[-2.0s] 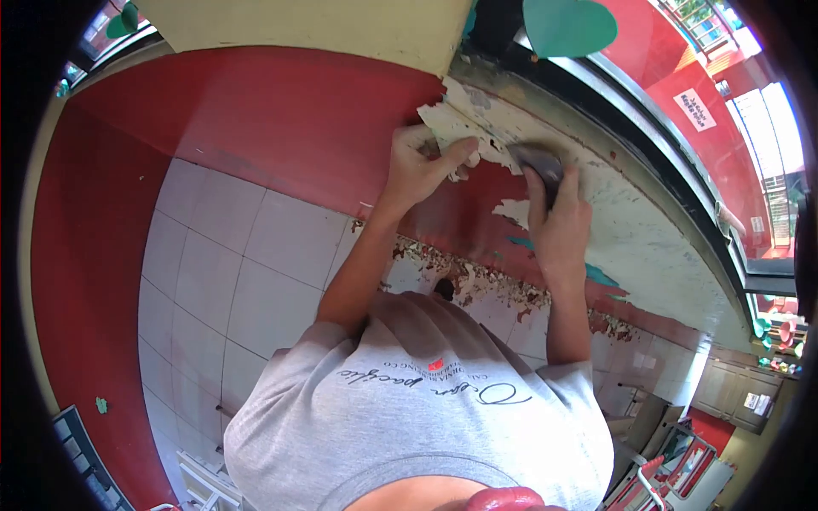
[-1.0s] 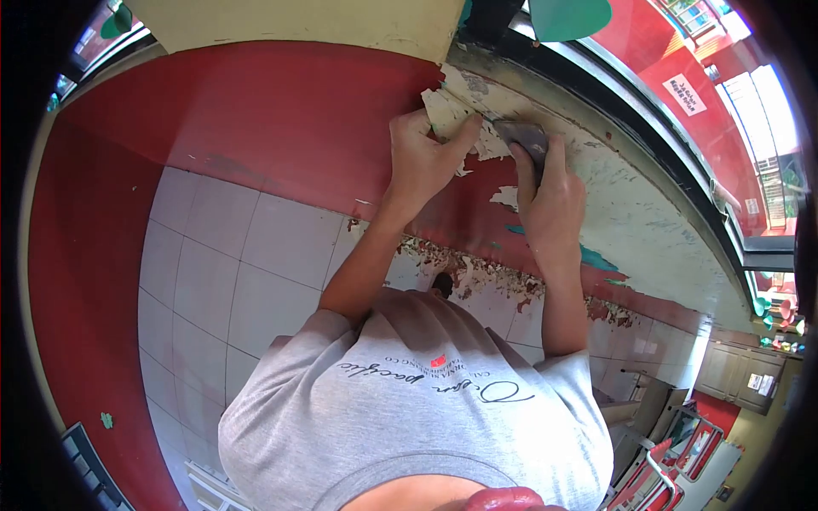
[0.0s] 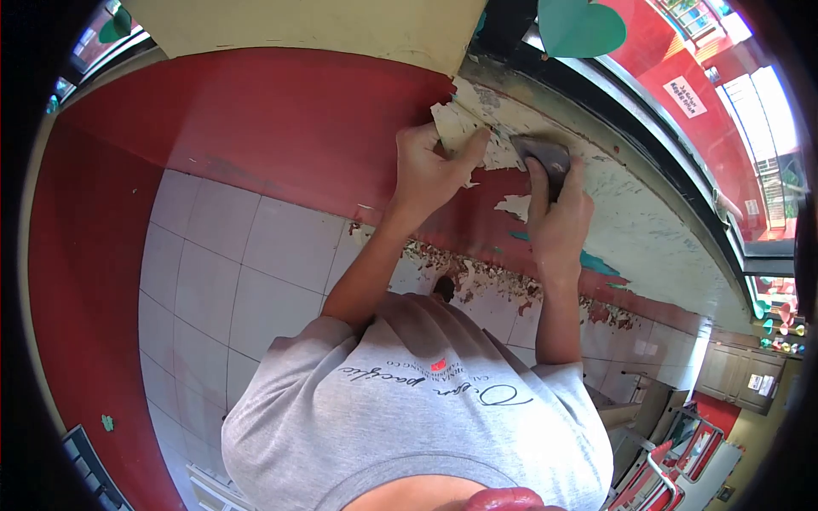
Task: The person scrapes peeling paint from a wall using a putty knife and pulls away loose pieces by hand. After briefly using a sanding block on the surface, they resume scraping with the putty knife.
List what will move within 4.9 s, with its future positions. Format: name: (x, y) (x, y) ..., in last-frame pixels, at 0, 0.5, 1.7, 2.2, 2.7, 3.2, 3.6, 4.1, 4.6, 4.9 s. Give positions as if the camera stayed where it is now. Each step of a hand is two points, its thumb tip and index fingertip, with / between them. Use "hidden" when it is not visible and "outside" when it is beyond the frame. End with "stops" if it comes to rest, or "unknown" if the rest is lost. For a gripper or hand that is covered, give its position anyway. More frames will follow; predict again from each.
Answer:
metal putty knife with pale handle: (550, 164) (535, 155) (539, 155) (546, 158) (545, 163) (537, 156) (546, 166) (525, 152) (536, 162) (537, 160)
left hand: (482, 128)/(481, 129) (474, 133)/(473, 129) (479, 136)/(477, 125) (475, 136)/(472, 124) (476, 140)/(476, 129) (475, 142)/(475, 129) (467, 141)/(468, 131) (465, 148)/(465, 137) stops
right hand: (532, 162)/(552, 151) (521, 161)/(545, 149) (524, 156)/(549, 142) (530, 161)/(553, 150) (526, 158)/(548, 154) (515, 154)/(542, 141) (522, 155)/(544, 154) (504, 144)/(526, 140) (509, 149)/(527, 149) (508, 152)/(527, 150)

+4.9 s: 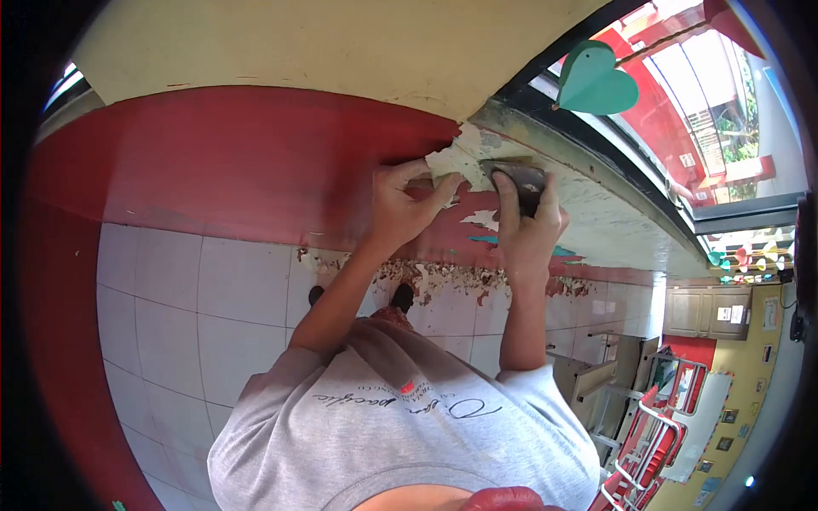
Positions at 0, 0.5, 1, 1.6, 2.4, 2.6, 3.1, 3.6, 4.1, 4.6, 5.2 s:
metal putty knife with pale handle: (527, 189) (525, 184) (530, 190) (528, 195) (527, 187) (527, 189) (550, 210) (536, 267) (487, 261) (520, 269) (538, 212)
left hand: (460, 185)/(456, 167) (459, 160)/(449, 155) (457, 165)/(444, 162) (452, 169)/(439, 167) (453, 169)/(443, 166) (452, 171)/(441, 168) (443, 170)/(437, 166) (473, 173)/(465, 162) (502, 181)/(494, 177) (488, 175)/(483, 174) (493, 176)/(492, 179)
right hand: (499, 184)/(515, 179) (500, 175)/(520, 166) (498, 178)/(516, 171) (501, 184)/(520, 179) (503, 177)/(524, 178) (504, 181)/(526, 180) (529, 198)/(550, 196) (550, 250)/(552, 247) (489, 253)/(483, 253) (521, 270)/(512, 270) (533, 219)/(534, 211)

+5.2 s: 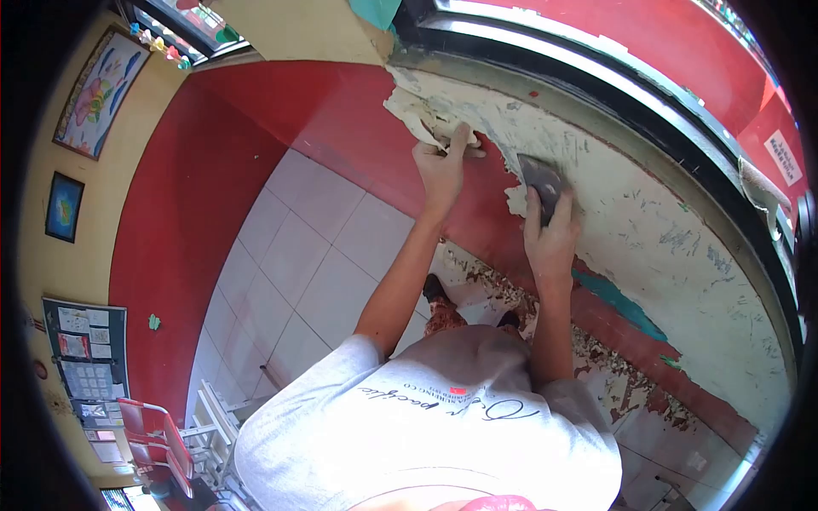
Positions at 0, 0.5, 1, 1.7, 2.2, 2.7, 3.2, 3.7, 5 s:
metal putty knife with pale handle: (546, 192) (525, 168) (485, 139) (485, 137) (478, 131) (479, 128) (465, 122) (464, 124) (459, 117)
left hand: (462, 124)/(469, 131) (466, 125)/(469, 128) (453, 125)/(455, 130) (452, 124)/(453, 124) (456, 129)/(457, 129) (444, 114)/(444, 116) (439, 117)/(439, 119) (432, 114)/(435, 119) (417, 99)/(419, 101)
right hand: (532, 194)/(546, 191) (506, 167)/(523, 160) (479, 151)/(490, 144) (479, 145)/(492, 135) (481, 146)/(491, 136) (478, 146)/(492, 130) (468, 138)/(477, 123) (470, 143)/(476, 128) (476, 142)/(475, 122)

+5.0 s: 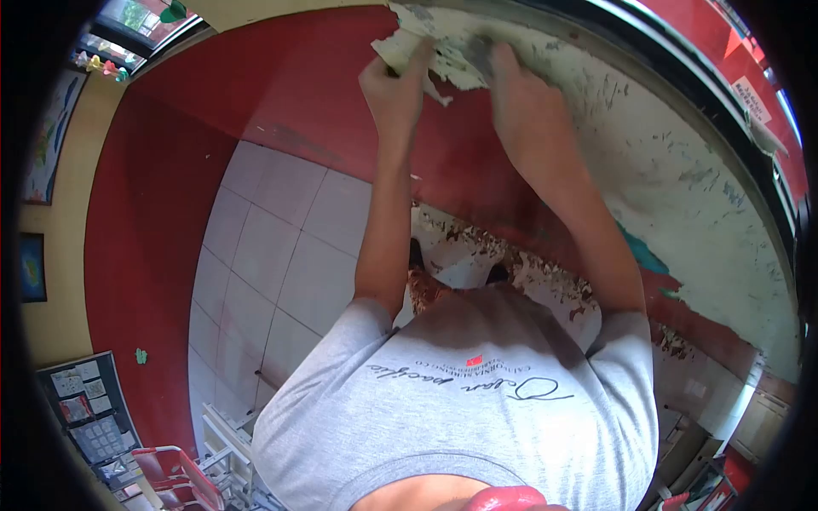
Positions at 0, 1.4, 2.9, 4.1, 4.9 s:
metal putty knife with pale handle: (482, 57) (492, 66) (507, 75) (501, 71) (491, 62)
left hand: (425, 40)/(425, 44) (413, 54)/(415, 49) (438, 55)/(438, 51) (429, 52)/(430, 48) (419, 51)/(425, 50)
right hand: (505, 84)/(500, 63) (482, 76)/(499, 65) (483, 75)/(506, 73) (476, 68)/(499, 69) (470, 61)/(488, 55)

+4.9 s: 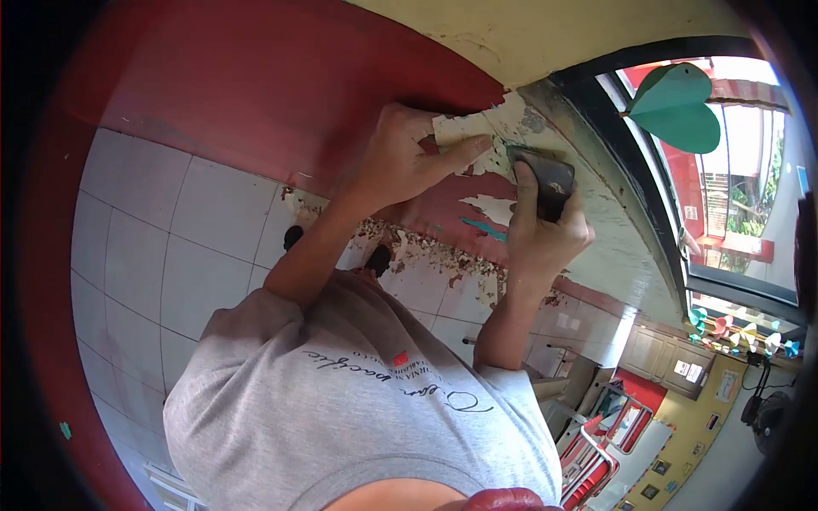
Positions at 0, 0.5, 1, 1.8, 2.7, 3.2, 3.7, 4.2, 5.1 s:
metal putty knife with pale handle: (550, 187) (548, 185) (552, 186) (551, 192) (555, 192) (553, 191) (547, 179) (563, 194) (539, 165)
left hand: (485, 145)/(481, 137) (480, 148)/(476, 140) (476, 140)/(473, 132) (476, 143)/(473, 136) (467, 147)/(467, 137) (482, 149)/(474, 136) (481, 153)/(476, 137) (469, 151)/(468, 133) (469, 154)/(472, 136)
right hand: (525, 172)/(544, 170) (524, 173)/(540, 175) (521, 166)/(540, 162) (524, 171)/(538, 172) (525, 168)/(538, 171) (523, 167)/(537, 170) (521, 158)/(532, 159) (527, 168)/(545, 168) (506, 138)/(533, 143)

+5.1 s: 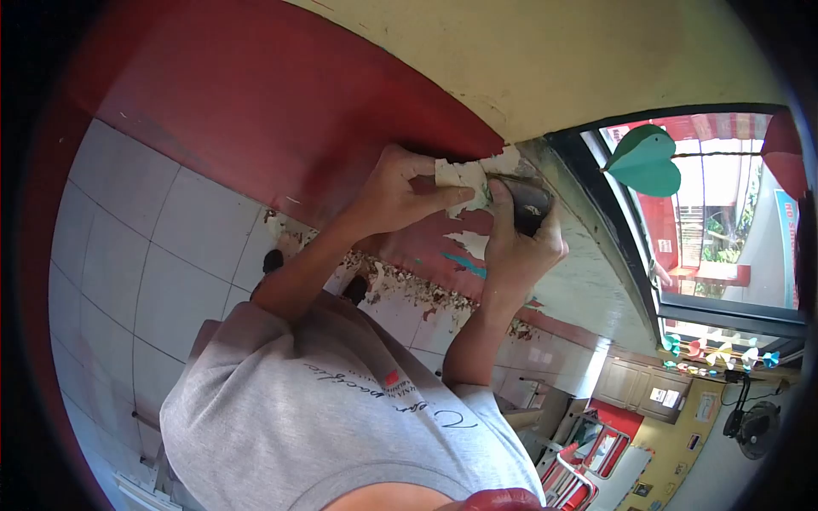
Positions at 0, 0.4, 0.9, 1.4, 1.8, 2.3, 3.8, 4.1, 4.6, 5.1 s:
metal putty knife with pale handle: (527, 206) (526, 208) (531, 216) (512, 191) (528, 215) (505, 245) (481, 261) (485, 275) (476, 287) (512, 261)
left hand: (468, 195)/(471, 179) (464, 197)/(464, 185) (455, 199)/(457, 186) (463, 176)/(461, 172) (451, 178)/(445, 176) (467, 162)/(466, 155) (437, 227)/(431, 216) (472, 278)/(473, 243) (474, 263)/(467, 247) (493, 201)/(505, 192)
right hand: (500, 182)/(522, 186) (496, 194)/(522, 196) (501, 192)/(521, 196) (485, 175)/(513, 176) (508, 181)/(525, 187) (486, 229)/(499, 230) (469, 278)/(464, 249) (480, 292)/(489, 238) (487, 266)/(481, 246) (537, 226)/(499, 213)

